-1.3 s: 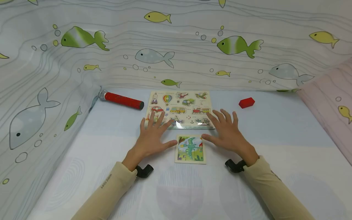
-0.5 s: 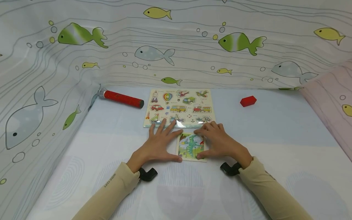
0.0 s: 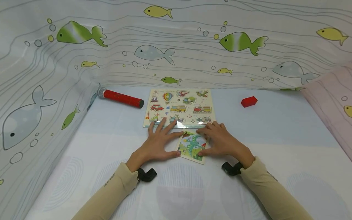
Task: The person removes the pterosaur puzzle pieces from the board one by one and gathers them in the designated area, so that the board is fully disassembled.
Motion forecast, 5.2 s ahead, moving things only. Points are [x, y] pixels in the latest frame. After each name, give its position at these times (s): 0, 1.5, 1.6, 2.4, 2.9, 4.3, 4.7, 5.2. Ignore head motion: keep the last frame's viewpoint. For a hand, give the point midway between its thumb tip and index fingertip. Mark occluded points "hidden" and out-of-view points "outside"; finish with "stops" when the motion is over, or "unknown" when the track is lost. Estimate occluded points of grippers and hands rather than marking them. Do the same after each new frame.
right hand: [194, 145] [188, 141] [187, 140] [187, 141] [187, 143] [188, 140] [188, 138] [188, 137]

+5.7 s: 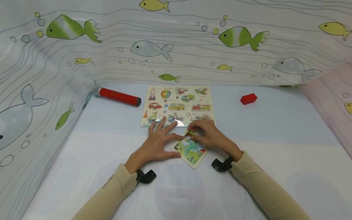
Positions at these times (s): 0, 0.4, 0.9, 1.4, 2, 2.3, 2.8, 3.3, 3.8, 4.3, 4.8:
green and brown jigsaw piece: [189, 134] [189, 134] [214, 120] [224, 117] [223, 114] [225, 115] [225, 109] stops
right hand: [187, 136] [188, 134] [212, 118] [221, 114] [221, 113] [220, 117] [221, 111] [220, 109] stops

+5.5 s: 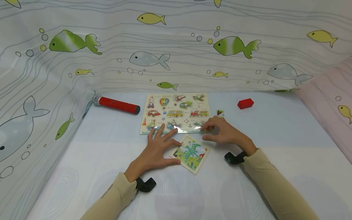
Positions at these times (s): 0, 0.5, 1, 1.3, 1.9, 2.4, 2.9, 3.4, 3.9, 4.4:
right hand: [199, 136] [193, 145] [191, 141] [190, 140] [185, 142] [185, 144] [184, 144] [186, 142] [187, 142] [187, 140]

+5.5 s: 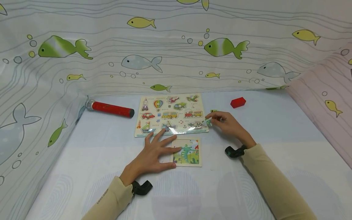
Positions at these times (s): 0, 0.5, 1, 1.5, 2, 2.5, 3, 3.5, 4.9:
teal and pale blue jigsaw piece: [208, 122] [221, 116] [224, 115] stops
right hand: [206, 120] [220, 114] [223, 113] [223, 110] [222, 111] [222, 113] [222, 111] [222, 109] [190, 143]

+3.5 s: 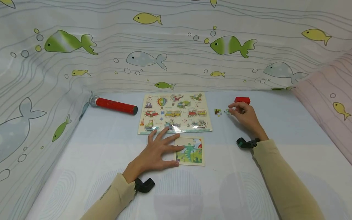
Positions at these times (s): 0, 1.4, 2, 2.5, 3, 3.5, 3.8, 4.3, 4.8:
pale blue jigsaw piece with red spot: [197, 142] [197, 142] [197, 142] [197, 142] [197, 141] [197, 141] [197, 140] [203, 133] [221, 120]
right hand: [227, 109] [194, 142] [192, 147] [192, 148] [192, 145] [191, 143] [191, 143] [199, 134] [218, 121]

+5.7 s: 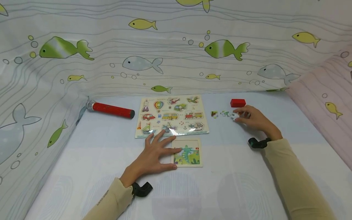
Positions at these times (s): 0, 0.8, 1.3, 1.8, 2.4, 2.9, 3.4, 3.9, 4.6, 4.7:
right hand: [233, 117] [234, 115] [232, 115] [234, 110] [212, 117] [192, 134] [183, 144] [177, 151] stops

